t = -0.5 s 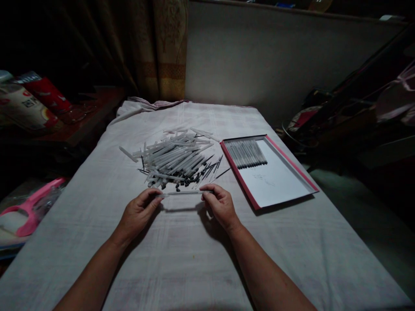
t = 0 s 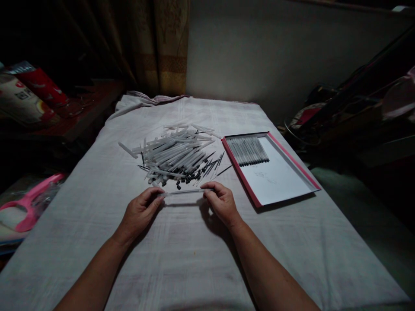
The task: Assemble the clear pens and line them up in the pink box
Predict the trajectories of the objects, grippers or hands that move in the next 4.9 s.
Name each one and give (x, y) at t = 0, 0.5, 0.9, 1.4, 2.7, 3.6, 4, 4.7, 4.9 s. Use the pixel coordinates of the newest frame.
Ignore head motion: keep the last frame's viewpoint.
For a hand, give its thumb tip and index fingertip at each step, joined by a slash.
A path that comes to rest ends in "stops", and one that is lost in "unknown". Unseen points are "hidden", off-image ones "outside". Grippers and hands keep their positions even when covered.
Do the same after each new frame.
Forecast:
clear pen with black end: (185, 192) (180, 200) (178, 200) (177, 198) (263, 148) (265, 148) (265, 149) (262, 147) (262, 147)
clear pen cap: (163, 194) (168, 201) (168, 202) (167, 199) hidden hidden hidden hidden hidden
left hand: (163, 196)/(162, 194) (169, 202)/(172, 199) (167, 203)/(171, 201) (167, 200)/(170, 197) (163, 194)/(163, 187) (164, 194)/(164, 187) (159, 189)/(160, 184) (128, 166)/(140, 170) (131, 165)/(142, 170)
right hand: (204, 192)/(199, 190) (194, 203)/(187, 202) (190, 204)/(183, 204) (189, 202)/(183, 206) (266, 151)/(264, 148) (268, 154)/(263, 150) (270, 153)/(264, 150) (184, 178)/(182, 176) (181, 181)/(181, 180)

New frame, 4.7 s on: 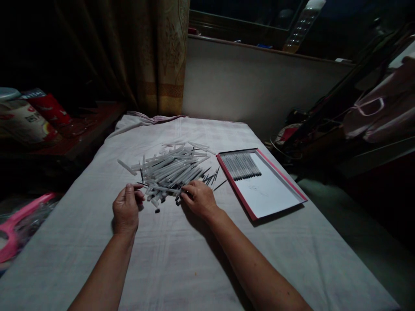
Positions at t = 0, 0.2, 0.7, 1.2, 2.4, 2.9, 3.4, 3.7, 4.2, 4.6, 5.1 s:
clear pen barrel: (165, 189) (164, 191) (176, 195) (175, 200) (179, 193) (184, 195) (184, 199) (180, 192) (180, 193) (185, 199) (190, 200)
thin black ink refill: (220, 185) (220, 185) (220, 185) (220, 185) (221, 186) (215, 181) (203, 188) hidden hidden hidden hidden
small black pen end plug: hidden hidden hidden hidden hidden hidden hidden hidden (197, 189) (203, 193) (203, 198)
left hand: (131, 184)/(141, 187) (133, 183)/(143, 187) (166, 194)/(162, 185) (175, 198)/(173, 198) (181, 204)/(182, 196) (179, 204)/(181, 197) (180, 206)/(184, 200) (177, 202)/(178, 196) (176, 201)/(178, 194) (180, 206)/(184, 199) (181, 207)/(186, 199)
right hand: (183, 194)/(181, 192) (180, 197)/(180, 196) (195, 201)/(190, 200) (198, 200)/(193, 198) (218, 197)/(212, 188) (229, 175)/(220, 178) (210, 178)/(204, 186) (202, 188)/(195, 183) (197, 194)/(194, 193) (205, 200)/(202, 193) (203, 198)/(203, 197)

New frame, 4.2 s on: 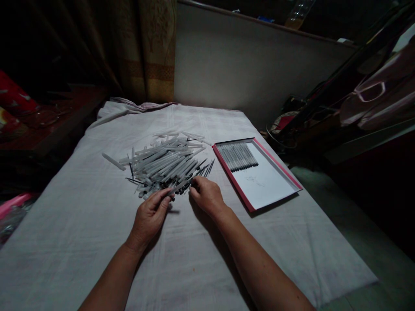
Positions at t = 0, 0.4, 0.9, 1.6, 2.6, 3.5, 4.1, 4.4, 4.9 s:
clear pen barrel: (174, 188) (180, 194) (185, 196) (185, 195) (183, 197) stops
small black pen end plug: (193, 182) (199, 188) (200, 192) (200, 192) (197, 195) stops
left hand: (170, 197)/(173, 190) (174, 202)/(179, 195) (176, 204)/(181, 194) (175, 204)/(181, 195) (174, 204)/(180, 197) stops
right hand: (192, 188)/(190, 187) (202, 194)/(198, 187) (200, 193)/(199, 191) (200, 192)/(200, 191) (199, 195)/(195, 197) (198, 197)/(197, 195) (198, 196)/(198, 200) stops

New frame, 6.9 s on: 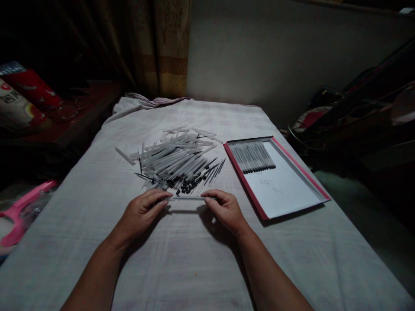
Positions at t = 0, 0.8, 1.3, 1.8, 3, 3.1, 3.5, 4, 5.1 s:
clear pen barrel: (189, 198) (191, 207) (189, 198) (283, 147) (276, 149) (274, 149) (275, 151) (272, 151) (272, 155)
clear pen cap: (172, 198) (180, 208) (177, 197) hidden hidden hidden hidden hidden hidden
left hand: (168, 202)/(172, 198) (181, 210)/(185, 209) (178, 199)/(178, 195) stops
right hand: (204, 200)/(200, 199) (203, 208)/(196, 208) (201, 202)/(197, 200) (283, 153)/(280, 152) (278, 156)/(274, 154) (277, 155)/(274, 153) (277, 161)/(274, 157) (275, 159)/(272, 157) (267, 150)/(263, 145)

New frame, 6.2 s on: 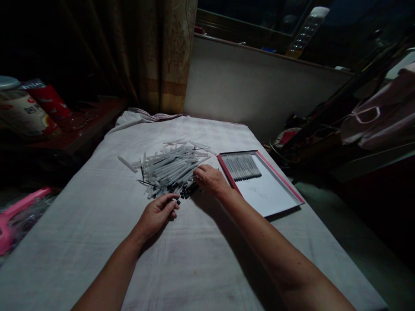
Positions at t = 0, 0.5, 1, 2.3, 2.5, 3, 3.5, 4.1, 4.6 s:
clear pen barrel: (192, 175) (206, 176) (184, 189) (175, 201) (174, 201) (174, 201) (168, 196) (182, 199) (183, 200)
thin black ink refill: hidden hidden hidden (218, 178) (217, 178) (209, 181) hidden hidden hidden
left hand: (179, 203)/(179, 198) (175, 201)/(175, 196) (175, 203)/(177, 197) (175, 207)/(178, 200) (174, 207)/(178, 200) (176, 207)/(178, 200) (167, 201)/(170, 194) (171, 205)/(179, 195) (174, 206)/(181, 196)
right hand: (195, 178)/(194, 176) (214, 172)/(214, 173) (196, 193)/(190, 191) (213, 181)/(213, 182) (211, 181)/(211, 182) (202, 187)/(201, 186) (212, 187)/(208, 184) (200, 197)/(196, 195) (199, 201)/(195, 198)

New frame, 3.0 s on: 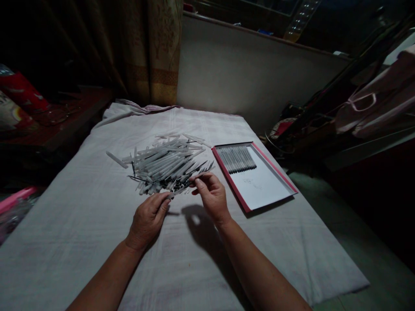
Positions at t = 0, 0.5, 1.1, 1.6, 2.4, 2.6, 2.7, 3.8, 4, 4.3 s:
clear pen barrel: (166, 196) (159, 191) (174, 194) (176, 195) stops
left hand: (168, 202)/(171, 195) (158, 197)/(161, 189) (163, 201)/(170, 190) (166, 201)/(174, 191) (171, 203)/(177, 195) stops
right hand: (194, 181)/(193, 180) (206, 181)/(202, 178) (194, 191)/(189, 189) (192, 195)/(188, 193) (191, 195)/(191, 205) (192, 197)/(189, 196) stops

